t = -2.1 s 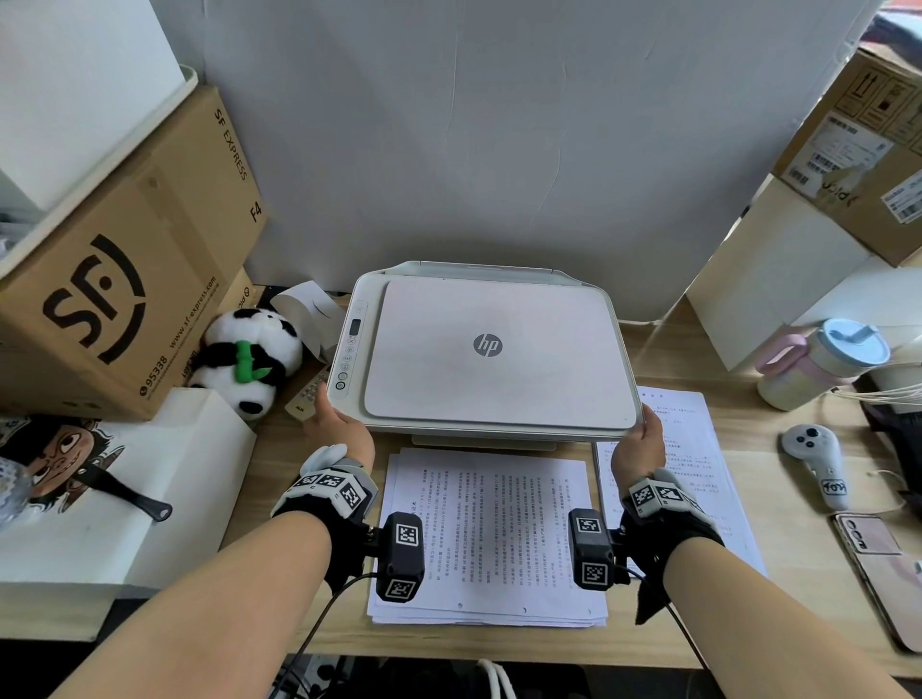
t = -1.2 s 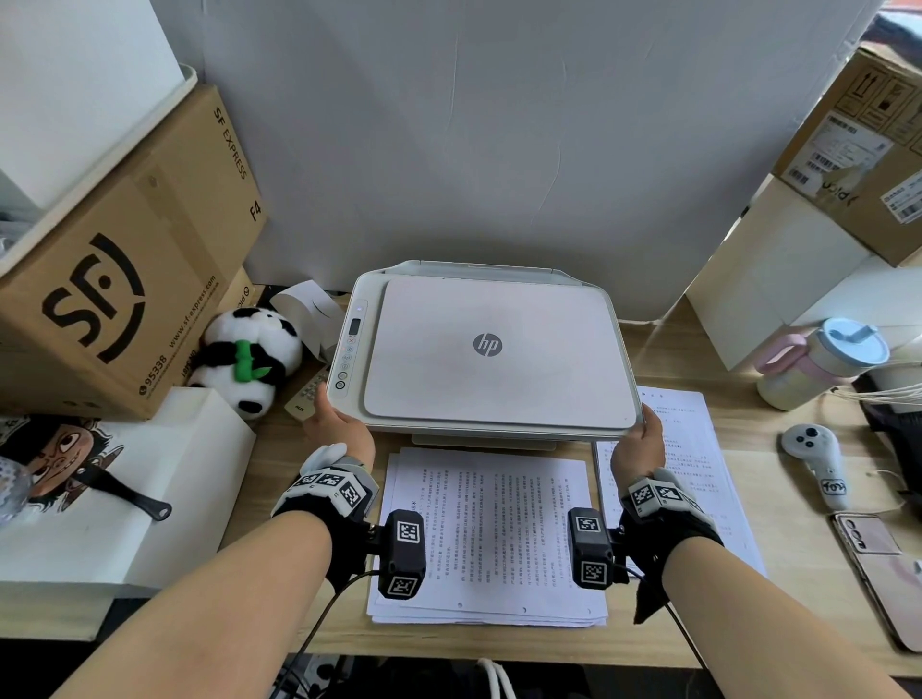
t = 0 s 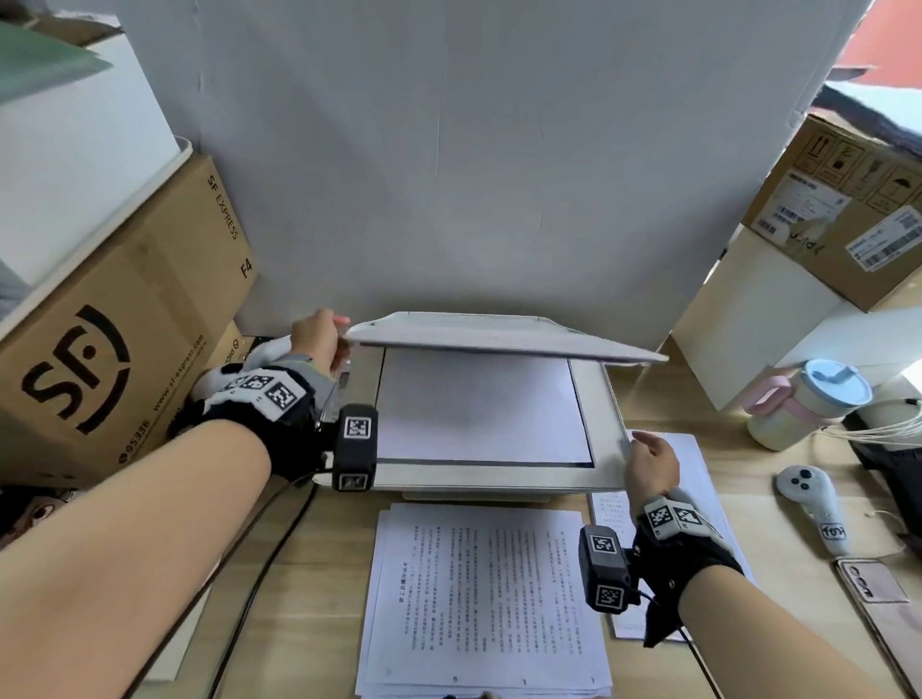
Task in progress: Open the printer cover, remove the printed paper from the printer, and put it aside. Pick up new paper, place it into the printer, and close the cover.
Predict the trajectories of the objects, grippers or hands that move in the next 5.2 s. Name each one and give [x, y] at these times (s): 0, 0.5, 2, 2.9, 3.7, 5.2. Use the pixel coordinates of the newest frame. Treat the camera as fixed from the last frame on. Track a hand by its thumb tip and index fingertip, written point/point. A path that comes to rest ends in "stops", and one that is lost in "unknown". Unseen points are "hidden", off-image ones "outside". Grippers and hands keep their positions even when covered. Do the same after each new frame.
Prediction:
white HP printer cover: [487, 336] [494, 262] [492, 250] stops
sheet with bold black heading: [483, 408] [483, 408] [496, 389] [538, 447] [701, 527] [668, 543]
sheet with plain text paragraphs: [486, 592] [486, 592] [486, 592] [486, 592] [486, 592] [506, 591]
left hand: [330, 321]/[350, 321] [372, 246]/[389, 236] [378, 365]/[398, 371] [429, 414]/[431, 406] [436, 527]/[445, 535] [373, 551]/[381, 554]
right hand: [641, 447]/[631, 435] [581, 414]/[587, 410] [597, 410]/[599, 395] [627, 491]/[637, 508] [702, 579]/[693, 617] [589, 561]/[591, 561]

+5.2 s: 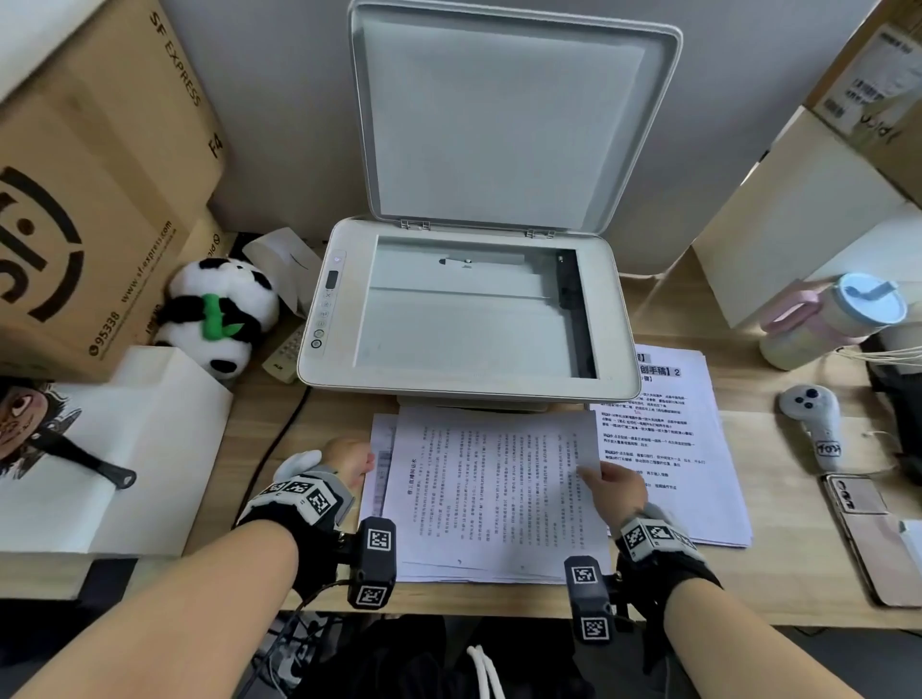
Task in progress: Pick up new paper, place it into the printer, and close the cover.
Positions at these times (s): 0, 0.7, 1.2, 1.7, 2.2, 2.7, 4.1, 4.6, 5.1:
white HP printer cover: [501, 127] [501, 127] [501, 127] [501, 127] [501, 127] [501, 127] [502, 125] [497, 222] [482, 297]
sheet with plain text paragraphs: [497, 490] [509, 482] [526, 424] [498, 230] [470, 312] [474, 310] [477, 307] [477, 307] hidden
left hand: [367, 451]/[375, 453] [414, 457]/[407, 458] [414, 391]/[408, 405] [353, 182]/[380, 217] [367, 317]/[372, 298] [404, 326]/[398, 295] [367, 135]/[338, 99] [334, 194]/[347, 198] [312, 289]/[312, 288]
right hand: [581, 467]/[583, 467] [606, 470]/[601, 465] [642, 401]/[635, 405] [673, 255]/[635, 253] [579, 342]/[574, 330] [546, 346]/[557, 318] [626, 312]/[611, 303] [672, 289]/[637, 293] [641, 343]/[632, 354]

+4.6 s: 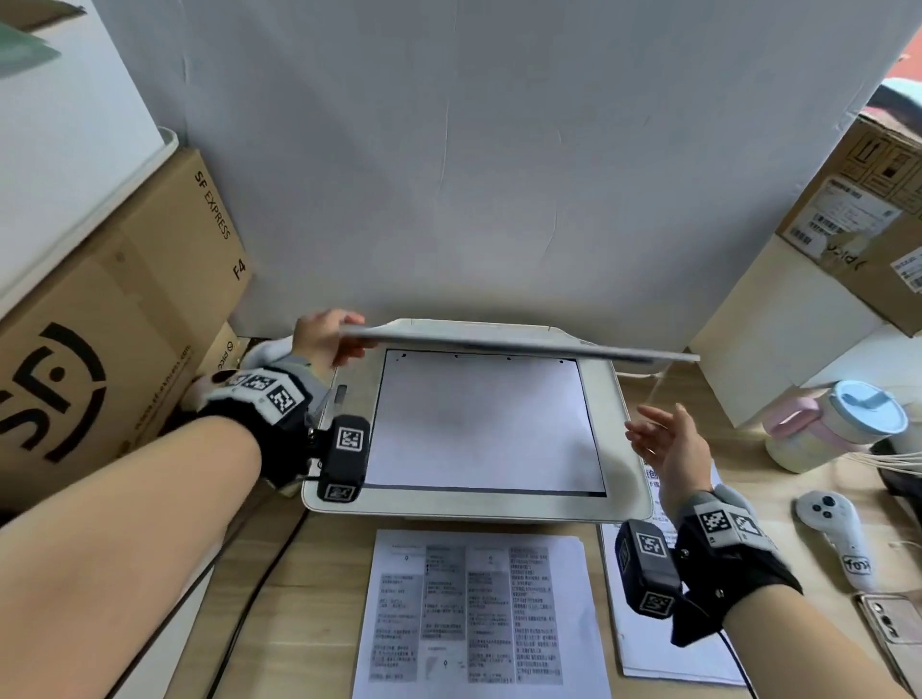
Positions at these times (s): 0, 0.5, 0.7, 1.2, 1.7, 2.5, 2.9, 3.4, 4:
white HP printer cover: [501, 342] [488, 410] stops
left hand: [349, 320]/[361, 323] [322, 405]/[322, 402] [332, 417]/[337, 434] [328, 416]/[327, 427] [306, 446]/[317, 439] [301, 460]/[309, 451] stops
right hand: [674, 407]/[640, 411] [649, 458]/[641, 470] [655, 468]/[643, 461] [654, 475]/[640, 465] [649, 486]/[639, 472] [646, 490]/[638, 468] [646, 493]/[640, 471] stops

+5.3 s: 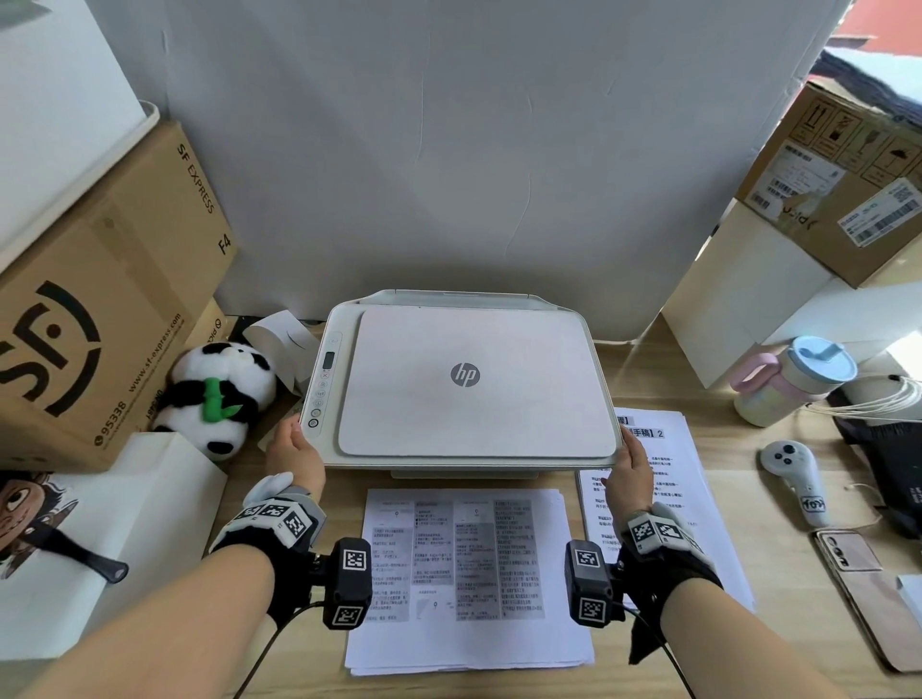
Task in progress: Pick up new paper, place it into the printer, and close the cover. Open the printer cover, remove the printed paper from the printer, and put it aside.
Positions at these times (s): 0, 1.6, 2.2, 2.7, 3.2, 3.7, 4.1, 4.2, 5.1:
white HP printer cover: [471, 378] [472, 375] [482, 260] [482, 225] stops
sheet with plain text paragraphs: hidden hidden [467, 380] [461, 379] [470, 376] [494, 366] [485, 376] [481, 400] [672, 383]
left hand: [290, 423]/[298, 414] [343, 395]/[352, 413] [324, 241]/[338, 239] [369, 233]/[344, 199] [362, 346]/[368, 334] [384, 358]/[385, 359] [368, 362]/[387, 365] [371, 388]/[391, 383] [424, 397]/[440, 411]
right hand: [623, 446]/[616, 426] [632, 448]/[622, 436] [586, 390]/[579, 381] [532, 398]/[563, 372] [566, 382]/[565, 396] [593, 390]/[590, 379] [603, 389]/[590, 381] [600, 397]/[581, 391] [681, 462]/[691, 480]

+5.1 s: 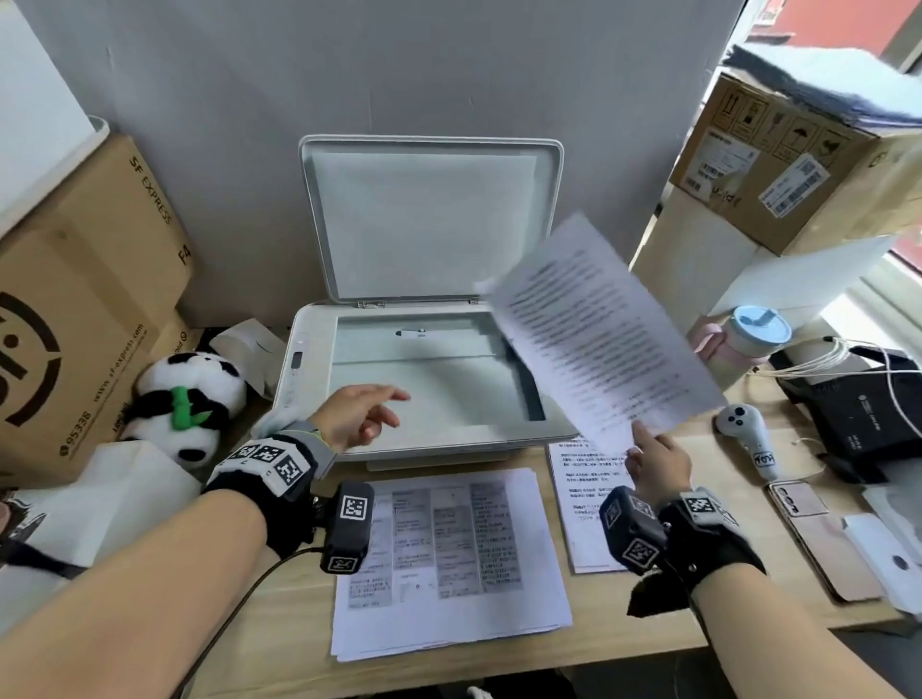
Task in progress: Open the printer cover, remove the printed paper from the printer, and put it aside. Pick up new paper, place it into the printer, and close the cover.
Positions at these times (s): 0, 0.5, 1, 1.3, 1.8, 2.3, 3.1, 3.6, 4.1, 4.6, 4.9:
sheet with plain text paragraphs: [601, 337] [639, 450] [613, 458] stops
sheet with grey text columns: [448, 556] [448, 556] [448, 556] [448, 556] [451, 557] [449, 552] [487, 470] [423, 294] [432, 373] stops
left hand: [390, 384]/[407, 397] [389, 491]/[400, 502] [356, 510]/[363, 512] [345, 511]/[346, 511] [344, 534]/[348, 535] [362, 524]/[335, 526] [372, 450]/[376, 462] [290, 280]/[319, 304] [336, 396]/[328, 378] [365, 391]/[363, 371] [361, 388]/[360, 367]
right hand: [636, 425]/[644, 440] [639, 511]/[641, 514] [641, 550]/[635, 553] [566, 525]/[555, 521] [543, 519]/[544, 511] [528, 512]/[528, 512] [589, 423]/[589, 426] [565, 317]/[543, 312] [526, 392]/[520, 386] [501, 394]/[510, 365] [498, 391]/[508, 362]

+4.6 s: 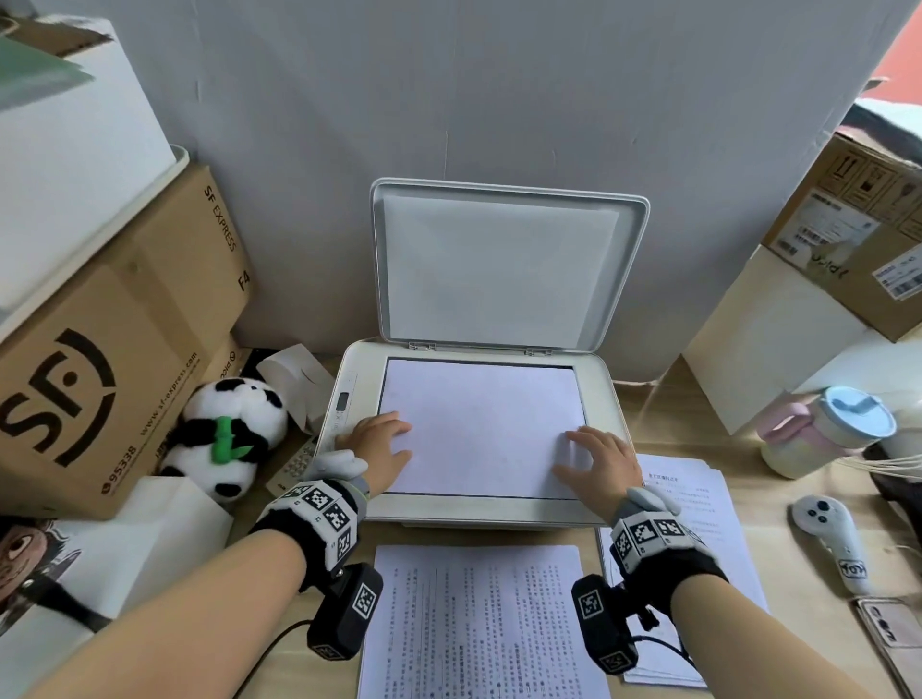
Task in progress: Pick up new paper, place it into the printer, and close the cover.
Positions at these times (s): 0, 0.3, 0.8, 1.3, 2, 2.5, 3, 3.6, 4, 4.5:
white HP printer cover: [501, 268] [501, 268] [501, 268] [502, 267] [498, 354] [489, 411] [488, 423] stops
left hand: [410, 444]/[408, 420] [406, 440]/[406, 416] [415, 430]/[407, 409] [386, 276]/[361, 243] [336, 331]/[362, 338] [324, 403]/[331, 403] [329, 427]/[335, 441] [311, 441]/[322, 436] [305, 468]/[316, 451] [310, 496]/[305, 461]
right hand: [556, 464]/[566, 430] [552, 459]/[564, 426] [562, 452]/[572, 422] [608, 433]/[605, 412] [664, 403]/[623, 407] [653, 451]/[642, 472] [645, 477]/[645, 488] [648, 489]/[635, 475] [649, 495]/[636, 480] [650, 502]/[641, 487]

